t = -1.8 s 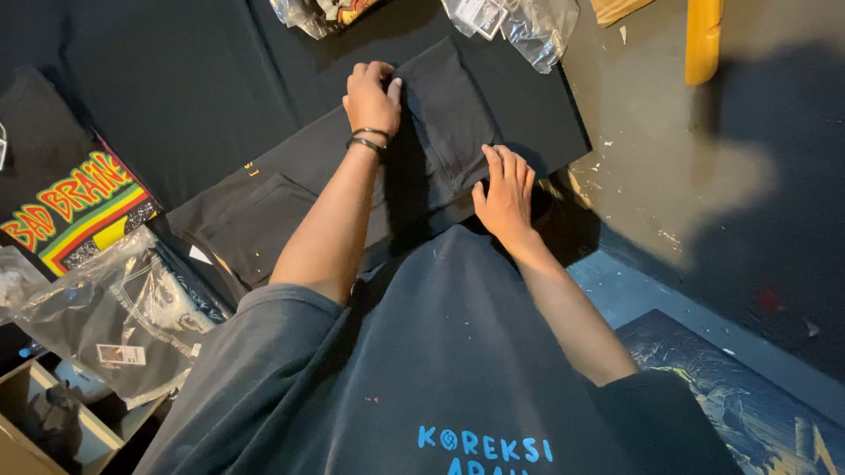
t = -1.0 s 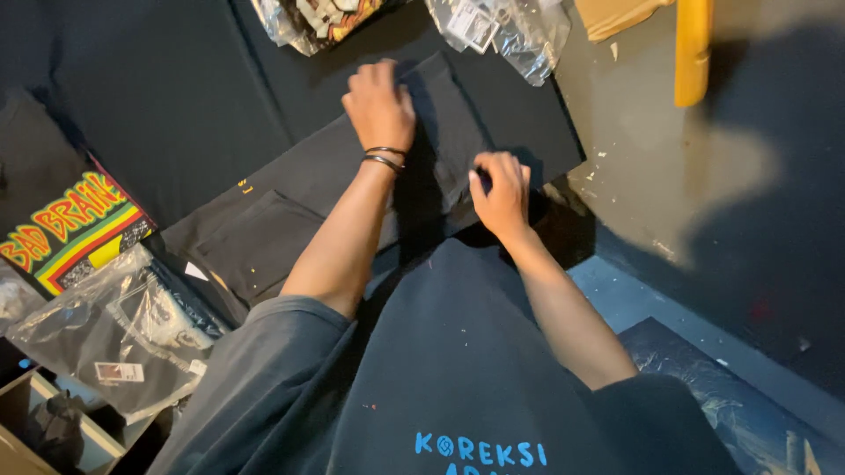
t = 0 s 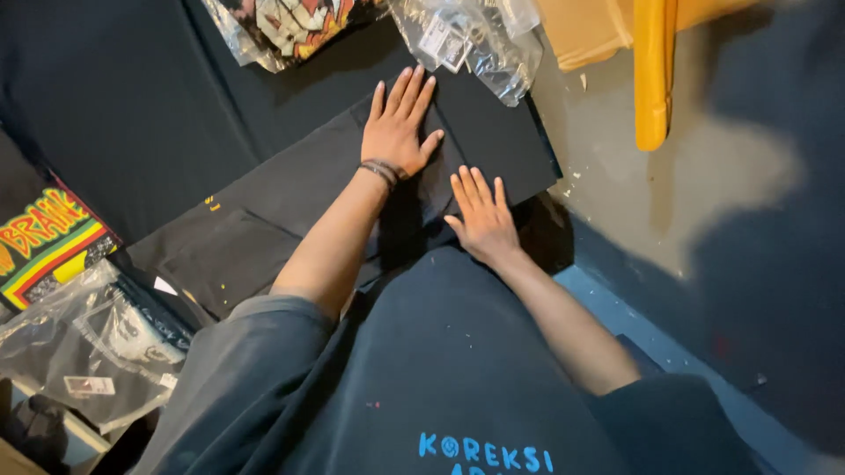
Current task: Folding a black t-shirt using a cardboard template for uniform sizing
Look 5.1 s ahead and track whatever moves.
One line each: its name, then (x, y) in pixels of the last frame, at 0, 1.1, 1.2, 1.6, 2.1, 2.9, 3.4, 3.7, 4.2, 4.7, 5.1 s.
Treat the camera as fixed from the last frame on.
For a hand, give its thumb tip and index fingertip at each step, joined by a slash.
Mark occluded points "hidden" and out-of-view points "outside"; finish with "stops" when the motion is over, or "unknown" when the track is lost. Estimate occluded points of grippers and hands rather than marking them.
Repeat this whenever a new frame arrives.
left hand: (442, 131)/(434, 77) (416, 195)/(402, 142) (416, 197)/(397, 139) (418, 181)/(382, 119) (396, 153)/(354, 110) (423, 117)/(416, 76) (425, 126)/(419, 83) (432, 185)/(435, 150) (423, 210)/(419, 150) (415, 223)/(408, 144) (400, 159)/(384, 122)
right hand: (445, 217)/(455, 177) (458, 221)/(459, 190) (459, 217)/(460, 191) (439, 181)/(438, 140) (411, 142)/(405, 96) (423, 160)/(424, 115) (461, 216)/(465, 173) (462, 219)/(457, 187) (464, 223)/(458, 190) (455, 253)/(437, 223) (449, 240)/(444, 214)

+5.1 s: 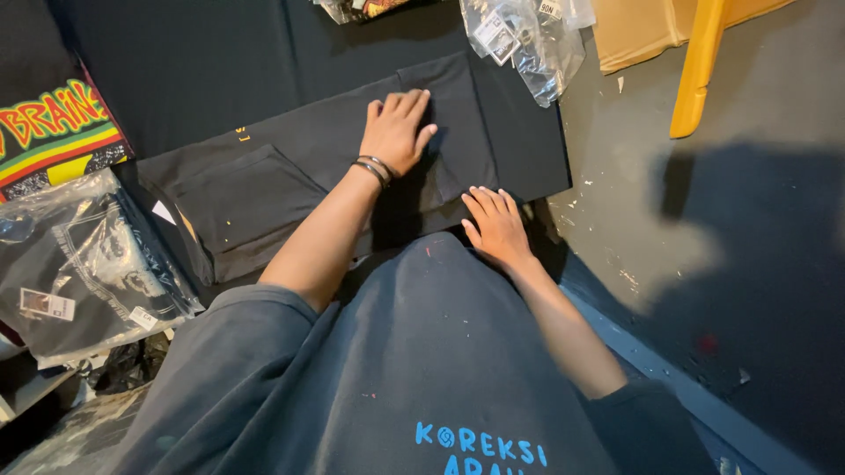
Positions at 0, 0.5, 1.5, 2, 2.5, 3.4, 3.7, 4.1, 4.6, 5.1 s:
black t-shirt with yellow lettering: (327, 165) (327, 165) (327, 165) (327, 165) (337, 161) (393, 139) (400, 135) (400, 137) (355, 152) (355, 152)
cardboard folding template: hidden hidden hidden (176, 225) (206, 207) (246, 184) (235, 197) (198, 199) (200, 197) (149, 216)
left hand: (436, 130)/(429, 94) (421, 127)/(411, 88) (438, 111)/(428, 71) (380, 152)/(350, 108) (225, 213)/(173, 212) (255, 197)/(252, 199) (211, 210)/(211, 207) (138, 215)/(133, 219) (218, 242)/(209, 239) (177, 262)/(179, 258)
right hand: (462, 222)/(463, 195) (464, 179)/(462, 169) (460, 129)/(455, 70) (439, 152)/(439, 104) (477, 107)/(491, 99) (530, 100)/(540, 95) (532, 100)/(541, 95) (527, 101)/(544, 93) (309, 183)/(293, 143) (307, 185)/(290, 146)

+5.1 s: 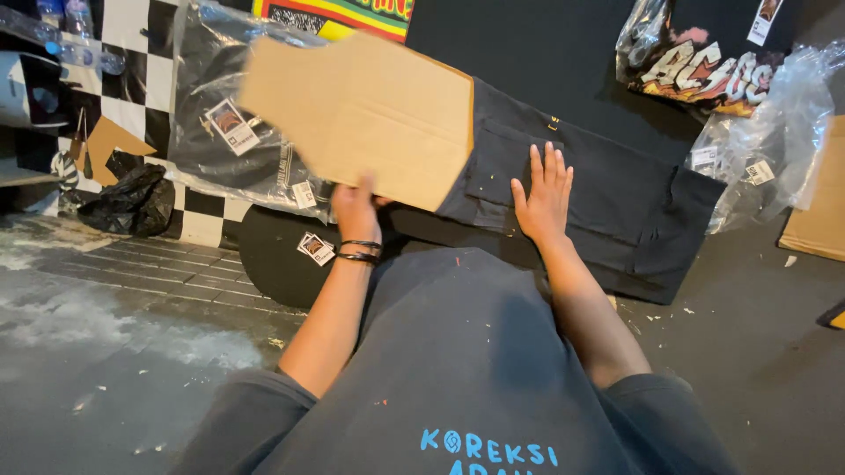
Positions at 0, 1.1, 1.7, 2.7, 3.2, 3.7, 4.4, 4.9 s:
black t-shirt with yellow lettering: (584, 191) (584, 191) (571, 191) (530, 178) (517, 170) (514, 168) stops
cardboard folding template: (367, 119) outside stops
left hand: (370, 173)/(367, 169) (537, 137)/(539, 100) (698, 222)/(728, 216) (590, 168)/(583, 159) (483, 126)/(479, 124) (468, 124)/(457, 126) (472, 102)/(466, 106) (473, 106)/(460, 81)
right hand: (514, 182)/(533, 147) (586, 194)/(597, 176) (663, 272)/(675, 274) (566, 241)/(572, 233) (465, 220)/(472, 211) (445, 222)/(452, 214) (507, 198)/(505, 198) (503, 201)/(502, 190)

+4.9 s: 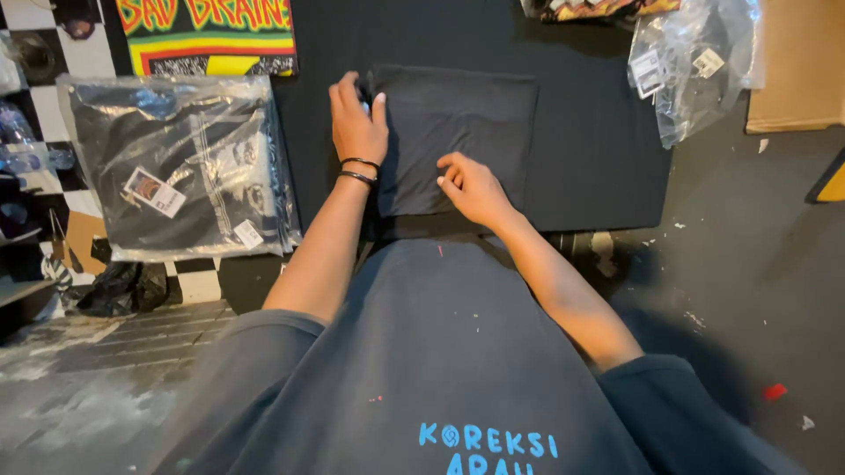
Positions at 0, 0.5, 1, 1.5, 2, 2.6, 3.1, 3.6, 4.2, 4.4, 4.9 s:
left hand: (379, 94)/(356, 73) (423, 157)/(399, 114) (434, 145)/(417, 95) (439, 151)/(420, 107) (433, 124)/(403, 77) (444, 148)/(431, 87) (444, 148)/(431, 88) (436, 142)/(409, 78) (438, 141)/(401, 70) (435, 138)/(401, 74) (516, 111)/(525, 74)
right hand: (441, 179)/(439, 168) (454, 157)/(471, 111) (484, 140)/(523, 86) (493, 125)/(527, 82) (497, 134)/(515, 100) (503, 154)/(538, 122) (503, 158)/(536, 125) (504, 166)/(526, 156) (506, 164)/(525, 156) (509, 164)/(519, 165) (501, 179)/(523, 152)

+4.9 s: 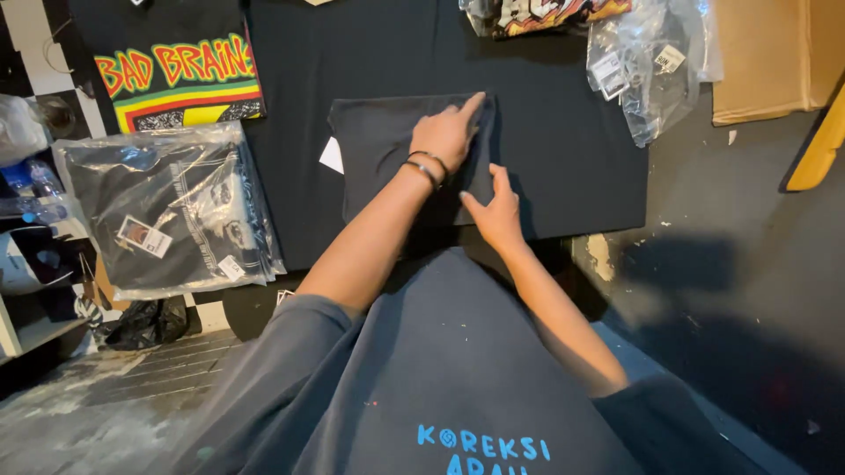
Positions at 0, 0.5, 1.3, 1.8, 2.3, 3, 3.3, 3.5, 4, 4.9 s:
black t-shirt with yellow lettering: (412, 156) (391, 154) (423, 109) (420, 132) (420, 137) (417, 143) (416, 145) (414, 148) (414, 144) (414, 131)
left hand: (475, 129)/(479, 93) (440, 120)/(431, 114) (380, 184)/(371, 184) (373, 204)/(366, 214) (368, 195)/(358, 191) (366, 219)/(359, 218) (366, 224)/(361, 223) (363, 231)/(358, 229) (358, 201)/(352, 203) (354, 55)/(351, 55)
right hand: (467, 195)/(486, 167) (456, 202)/(461, 186) (491, 198)/(480, 186) (463, 203)/(476, 198) (470, 198)/(479, 194) (474, 213)/(478, 211) (472, 217)/(475, 216) (471, 220)/(474, 219) (479, 211)/(481, 208) (465, 59)/(472, 57)

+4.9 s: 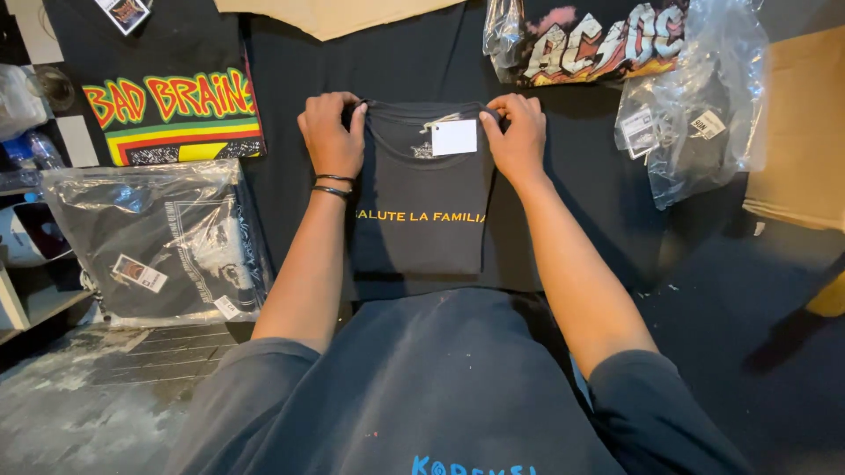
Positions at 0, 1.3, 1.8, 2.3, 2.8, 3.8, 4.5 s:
black t-shirt with yellow lettering: (421, 191) (434, 183) (381, 177) (194, 88) (192, 86) (176, 75) (176, 75)
left hand: (362, 106)/(359, 106) (388, 177)/(374, 178) (298, 191)/(293, 179) (114, 109)/(83, 101) (115, 138)/(91, 134) (180, 141)/(128, 118) (206, 150)/(150, 123)
right hand: (483, 114)/(491, 114) (479, 169)/(498, 164) (410, 168)/(418, 172) (219, 77)/(244, 74) (241, 125)/(258, 121) (156, 92)/(102, 23) (339, 265)/(338, 287)

